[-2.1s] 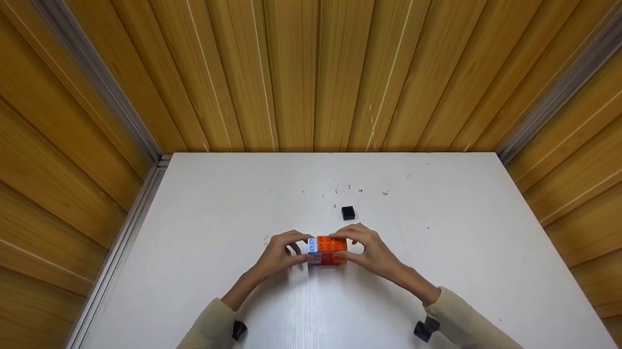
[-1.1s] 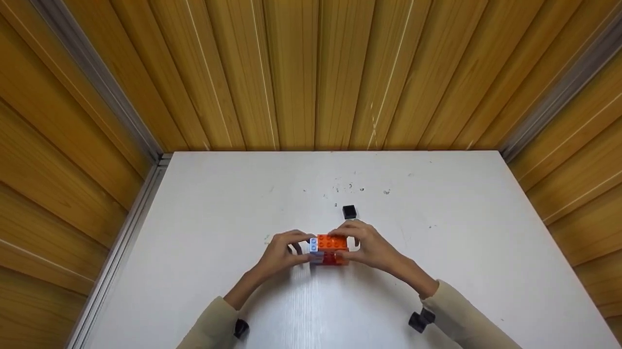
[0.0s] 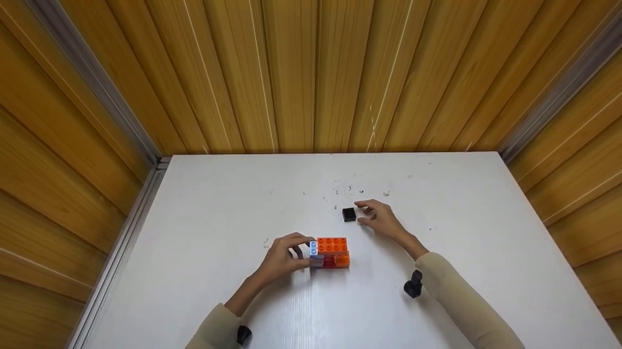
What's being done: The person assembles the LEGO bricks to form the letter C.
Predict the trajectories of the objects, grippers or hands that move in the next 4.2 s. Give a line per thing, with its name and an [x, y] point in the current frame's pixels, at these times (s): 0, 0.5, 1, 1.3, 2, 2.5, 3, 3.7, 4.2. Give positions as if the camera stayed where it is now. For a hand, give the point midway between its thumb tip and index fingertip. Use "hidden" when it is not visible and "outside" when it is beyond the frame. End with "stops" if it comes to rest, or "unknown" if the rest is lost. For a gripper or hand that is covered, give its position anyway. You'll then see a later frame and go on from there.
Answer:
small black LEGO brick: [349, 214] [348, 211] [354, 212] [363, 218] [365, 232] [354, 243] stops
left hand: [320, 254] [319, 254] [319, 254] [320, 253] [325, 246] [332, 247] stops
right hand: [363, 215] [356, 212] [361, 215] [369, 220] [371, 236] [359, 248] [352, 250] stops

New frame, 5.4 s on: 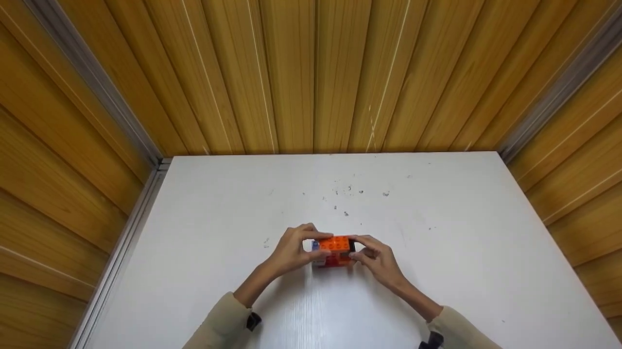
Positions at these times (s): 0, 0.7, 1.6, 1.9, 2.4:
long orange LEGO brick: [334, 244] [334, 244] [334, 243] [333, 237] [331, 219]
small black LEGO brick: [352, 245] [352, 244] [352, 245] [351, 241] [344, 228]
left hand: [337, 248] [336, 248] [320, 259] [321, 258] [320, 242]
right hand: [355, 249] [354, 248] [356, 255] [353, 253] [347, 238]

